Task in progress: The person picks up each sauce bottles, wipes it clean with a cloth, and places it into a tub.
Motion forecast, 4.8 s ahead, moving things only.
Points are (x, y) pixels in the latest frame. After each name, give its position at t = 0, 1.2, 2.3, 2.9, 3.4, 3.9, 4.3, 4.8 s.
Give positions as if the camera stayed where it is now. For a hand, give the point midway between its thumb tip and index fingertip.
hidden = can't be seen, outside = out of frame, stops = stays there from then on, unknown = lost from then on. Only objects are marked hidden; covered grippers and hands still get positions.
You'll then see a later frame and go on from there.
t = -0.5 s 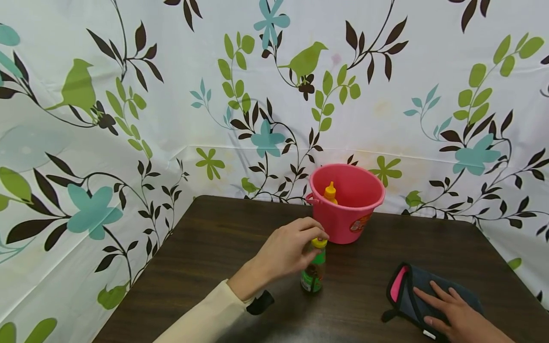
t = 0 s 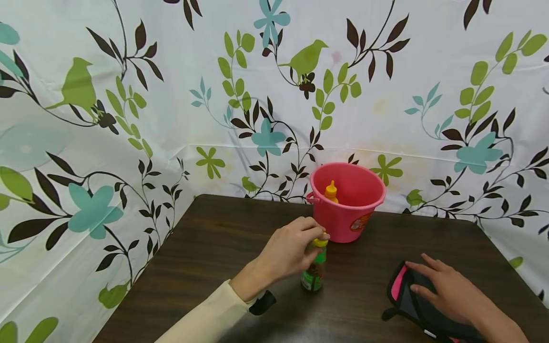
sauce bottle with green label and yellow cap: (315, 265) (315, 265) (315, 265) (315, 265) (315, 264) (315, 264) (312, 261) (311, 222)
left hand: (316, 246) (316, 245) (315, 244) (317, 246) (314, 239) (315, 239) (310, 231) (311, 187)
right hand: (398, 278) (350, 207) (342, 208) (350, 208) stops

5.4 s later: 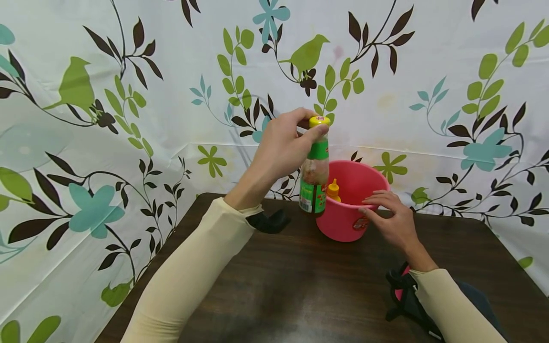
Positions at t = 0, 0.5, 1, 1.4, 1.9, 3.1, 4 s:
sauce bottle with green label and yellow cap: (315, 169) (326, 165) (327, 157) (325, 148) (328, 142) (333, 147) (332, 170)
left hand: (316, 126) (329, 125) (326, 117) (319, 112) (322, 108) (328, 115) (326, 144)

